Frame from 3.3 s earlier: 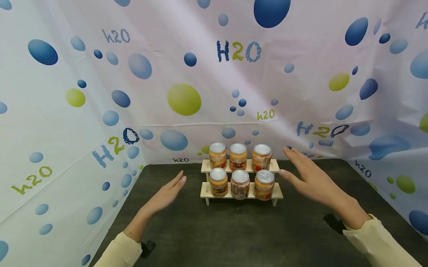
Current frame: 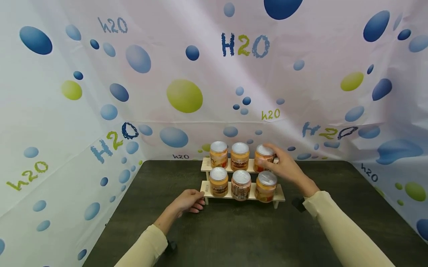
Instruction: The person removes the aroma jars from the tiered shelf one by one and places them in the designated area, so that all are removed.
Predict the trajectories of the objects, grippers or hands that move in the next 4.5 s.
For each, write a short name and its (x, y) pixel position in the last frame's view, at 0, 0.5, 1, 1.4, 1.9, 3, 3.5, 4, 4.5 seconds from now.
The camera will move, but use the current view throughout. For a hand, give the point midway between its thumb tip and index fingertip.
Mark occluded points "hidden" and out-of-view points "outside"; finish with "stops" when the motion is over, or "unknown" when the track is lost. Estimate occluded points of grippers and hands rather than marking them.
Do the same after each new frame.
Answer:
orange aroma jar with silver lid: (264, 158) (264, 157) (265, 158) (271, 154) (279, 151) (296, 152) (299, 154) (300, 158) (299, 164)
right hand: (261, 152) (260, 152) (262, 151) (267, 147) (276, 143) (293, 144) (296, 146) (298, 150) (297, 157)

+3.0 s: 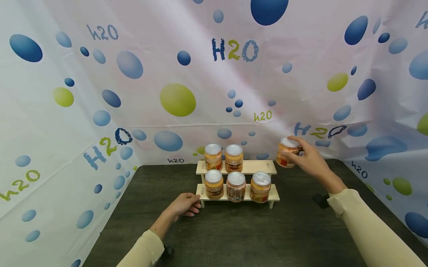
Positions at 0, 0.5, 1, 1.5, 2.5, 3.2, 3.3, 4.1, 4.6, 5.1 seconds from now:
orange aroma jar with silver lid: (288, 152) (290, 154) (292, 158) (292, 164) (286, 175) (285, 180) stops
right hand: (285, 144) (288, 146) (290, 150) (289, 157) (283, 168) (281, 175) (281, 175) (280, 176) (279, 177) (282, 180)

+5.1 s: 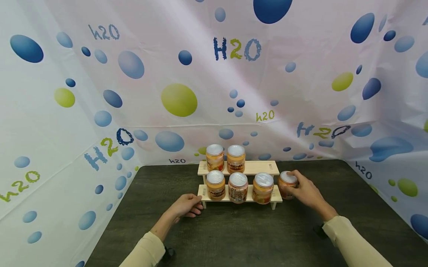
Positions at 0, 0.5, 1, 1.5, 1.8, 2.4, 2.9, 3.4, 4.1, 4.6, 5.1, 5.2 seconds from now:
right hand: (284, 180) (285, 182) (285, 182) (285, 178) (284, 170) (270, 155) (251, 150) (238, 151) (232, 155) stops

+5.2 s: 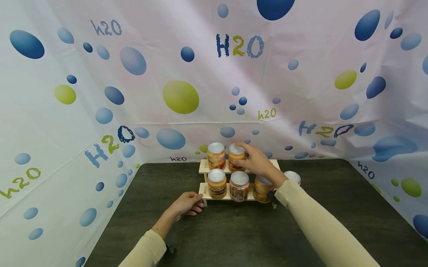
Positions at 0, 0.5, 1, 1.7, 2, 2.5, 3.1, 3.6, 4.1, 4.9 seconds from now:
orange aroma jar with silver lid: (237, 157) (243, 154) (259, 148) (284, 148) (295, 150) (308, 155) (317, 164) (316, 175) (315, 182) (313, 185)
right hand: (232, 153) (240, 147) (257, 141) (282, 141) (293, 141) (306, 147) (315, 158) (314, 167) (313, 175) (311, 179)

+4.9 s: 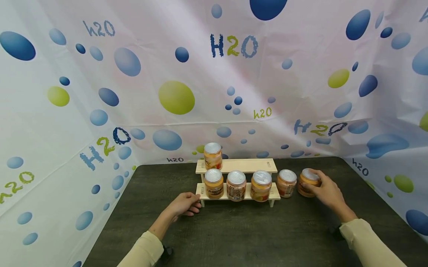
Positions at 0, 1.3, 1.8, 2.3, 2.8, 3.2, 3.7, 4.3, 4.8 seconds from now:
right hand: (306, 177) (308, 180) (308, 178) (312, 161) (297, 151) (275, 146) (249, 146) (227, 148) (214, 151)

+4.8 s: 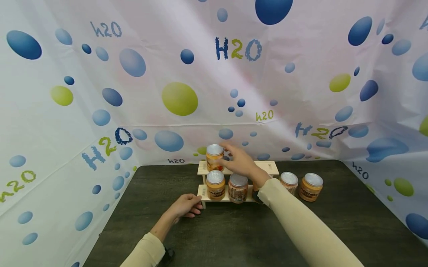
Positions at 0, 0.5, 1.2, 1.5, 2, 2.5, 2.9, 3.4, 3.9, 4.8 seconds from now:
orange aroma jar with silver lid: (215, 158) (214, 158) (215, 158) (215, 158) (214, 158) (219, 155) (223, 151) (231, 148) (240, 147) (255, 148)
right hand: (217, 152) (212, 153) (210, 153) (210, 153) (210, 153) (214, 150) (219, 146) (226, 142) (235, 141) (251, 141)

